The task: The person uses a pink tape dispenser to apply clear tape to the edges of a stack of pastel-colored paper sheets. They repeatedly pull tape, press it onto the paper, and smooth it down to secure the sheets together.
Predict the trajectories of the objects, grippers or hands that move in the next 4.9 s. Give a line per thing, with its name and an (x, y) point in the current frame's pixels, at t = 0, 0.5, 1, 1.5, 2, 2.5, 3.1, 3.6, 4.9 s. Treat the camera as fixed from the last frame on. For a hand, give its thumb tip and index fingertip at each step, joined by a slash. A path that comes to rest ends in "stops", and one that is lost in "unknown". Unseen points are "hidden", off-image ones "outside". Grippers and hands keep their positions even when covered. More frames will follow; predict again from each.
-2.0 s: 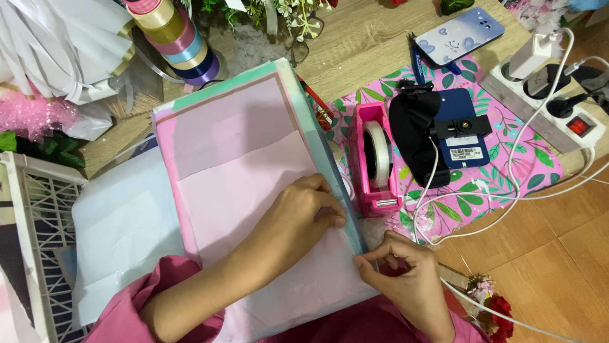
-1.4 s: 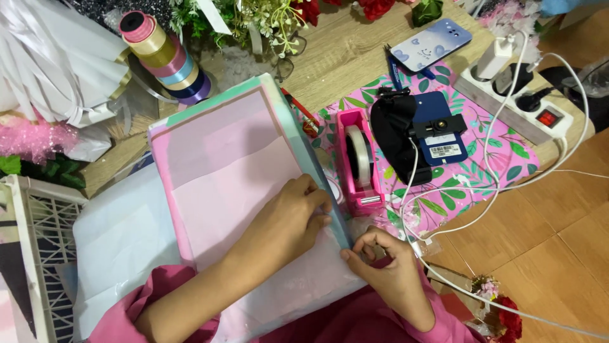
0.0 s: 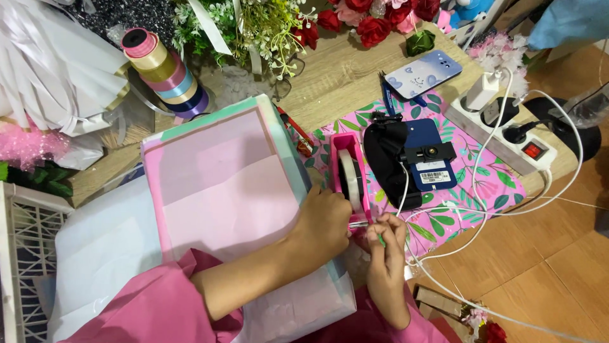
strip of clear tape: (366, 227) (363, 234) (363, 233) (362, 239) (369, 241) (321, 260) (306, 216) (307, 216) (300, 226)
left hand: (340, 229)/(338, 227) (345, 228)/(336, 227) (352, 232)/(343, 218) (348, 233)/(340, 222) (364, 239)/(355, 209) (316, 260)/(321, 262) (306, 203)/(301, 207) (300, 203)/(294, 209) outside
right hand: (375, 233)/(365, 236) (367, 243)/(365, 256) (361, 235)/(362, 253) (360, 243)/(365, 263) (378, 263)/(374, 265) (319, 260)/(334, 272) (302, 232)/(311, 248) (309, 227)/(326, 248) (301, 234)/(306, 228)

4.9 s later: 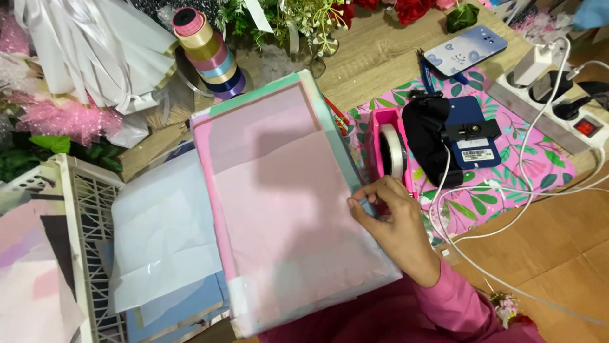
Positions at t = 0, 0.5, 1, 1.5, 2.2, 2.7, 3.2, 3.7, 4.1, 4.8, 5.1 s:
strip of clear tape: (350, 197) (349, 193) (350, 191) (350, 186) (348, 182) (343, 187) hidden hidden hidden hidden hidden
left hand: outside/(248, 317) (340, 196)/(347, 180) (341, 193)/(351, 179) (321, 173)/(338, 165) (319, 166)/(340, 167) (338, 200)/(348, 180) (313, 251)/(320, 219) (222, 327)/(218, 308) (219, 311)/(213, 295) (326, 283)/(327, 263) (410, 234)/(397, 196)
right hand: (351, 204)/(357, 199) (355, 206)/(355, 196) (358, 203)/(354, 189) (359, 196)/(349, 181) (360, 199)/(348, 187) (361, 211)/(345, 191) (338, 260)/(325, 229) (243, 334)/(228, 313) (227, 321)/(216, 301) (383, 239)/(379, 225) (418, 225)/(421, 193)

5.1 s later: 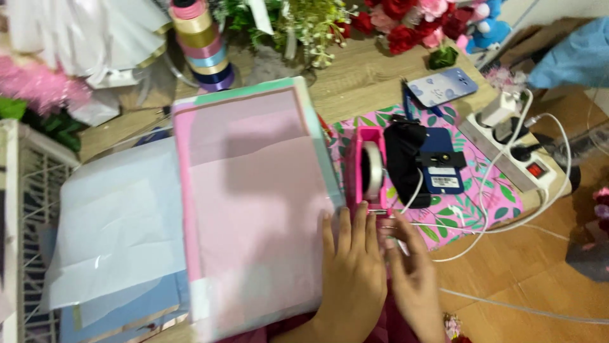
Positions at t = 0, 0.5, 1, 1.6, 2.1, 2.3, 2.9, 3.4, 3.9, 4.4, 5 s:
strip of clear tape: hidden hidden (378, 202) (386, 223) (381, 222) (380, 221) (378, 222) (380, 222) (381, 228) (384, 247) (278, 213)
left hand: (382, 253)/(373, 214) (380, 248)/(378, 209) (376, 250)/(371, 217) (382, 242)/(375, 214) (378, 244)/(371, 224) (381, 247)/(375, 223) (377, 247)/(372, 227) (382, 246)/(374, 230) (379, 248)/(371, 219) (382, 274)/(377, 245) (272, 215)/(276, 217)
right hand: (389, 244)/(395, 214) (384, 213)/(385, 200) (386, 205)/(381, 205) (395, 233)/(390, 241) (383, 229)/(376, 246) (380, 227)/(369, 241) (378, 225)/(371, 241) (380, 227)/(374, 246) (388, 238)/(377, 246) (424, 263)/(405, 279) (293, 233)/(308, 234)

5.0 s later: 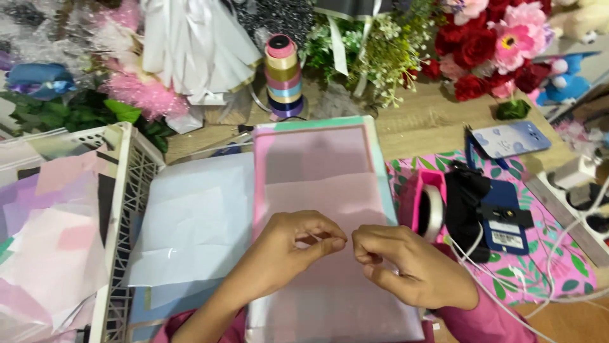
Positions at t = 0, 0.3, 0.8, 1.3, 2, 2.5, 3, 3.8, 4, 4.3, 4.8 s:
strip of clear tape: (349, 243) (320, 210) (294, 176) (280, 178) (280, 183) hidden hidden hidden hidden hidden hidden
strip of clear tape: hidden hidden hidden hidden hidden hidden hidden (439, 250) (438, 254) (441, 273) (434, 268)
left hand: (343, 243)/(345, 246) (307, 206)/(306, 217) (281, 176)/(282, 177) (264, 177)/(267, 179) (268, 182)/(266, 185) (264, 204)/(265, 192) (438, 307)/(432, 280) (427, 290)/(425, 260) (432, 294)/(424, 262) (434, 292)/(424, 261) (434, 295)/(429, 261)
right hand: (363, 264)/(375, 268) (335, 223)/(332, 221) (309, 177)/(317, 179) (290, 177)/(300, 179) (289, 181)/(301, 168) (345, 184)/(348, 187) (456, 262)/(454, 250) (445, 252)/(440, 254) (444, 259)/(440, 264) (448, 282)/(439, 289) (433, 272)/(430, 290)

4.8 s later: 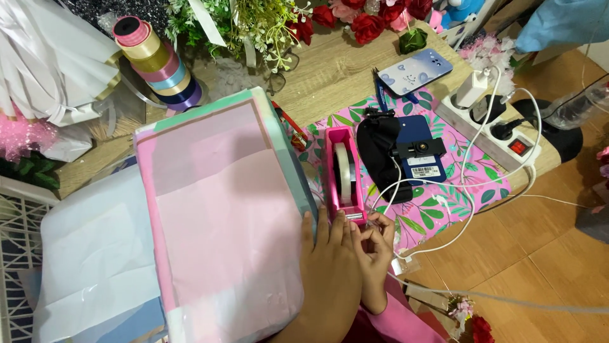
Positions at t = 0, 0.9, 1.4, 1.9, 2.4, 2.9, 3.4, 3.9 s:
strip of clear tape: (355, 223) (380, 238) (249, 307) (234, 214) (226, 165) (214, 164) (219, 168) (235, 169)
left hand: (360, 248)/(350, 217) (358, 275)/(356, 239) (249, 311)/(248, 308) (222, 213)/(231, 206) (210, 170)/(213, 164) (208, 172)/(212, 160) (210, 169)/(210, 159) (219, 174)/(223, 169)
right hand: (355, 226)/(356, 244) (408, 250)/(402, 256) (246, 312)/(273, 293) (241, 214)/(246, 212) (235, 153)/(252, 161) (208, 143)/(208, 152) (221, 168)/(224, 171) (244, 163)/(251, 169)

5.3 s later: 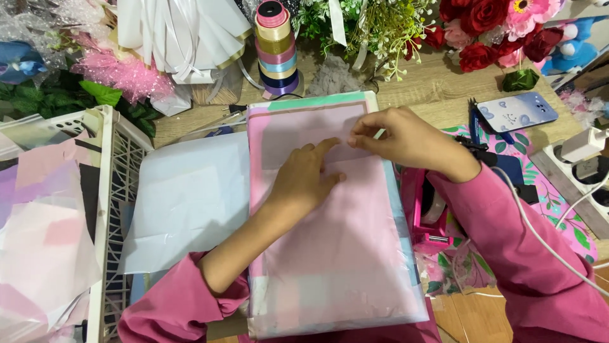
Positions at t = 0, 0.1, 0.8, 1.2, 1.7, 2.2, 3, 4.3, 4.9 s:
strip of clear tape: (345, 145) (344, 144) (334, 165) (334, 167) (334, 163) (336, 164) hidden hidden hidden
left hand: (337, 177)/(336, 143) (337, 176)/(332, 140) (334, 176)/(336, 165) (321, 167)/(324, 167) (322, 163)/(316, 175) (325, 164)/(318, 156) (390, 238)/(390, 193) (376, 244)/(373, 204) (436, 254)/(428, 245)
right hand: (353, 139)/(349, 141) (352, 135)/(346, 137) (339, 163)/(344, 173) (344, 163)/(347, 173) (350, 160)/(358, 169) (346, 163)/(367, 164) (398, 224)/(404, 199) (439, 245)/(428, 236) (464, 249)/(464, 234)

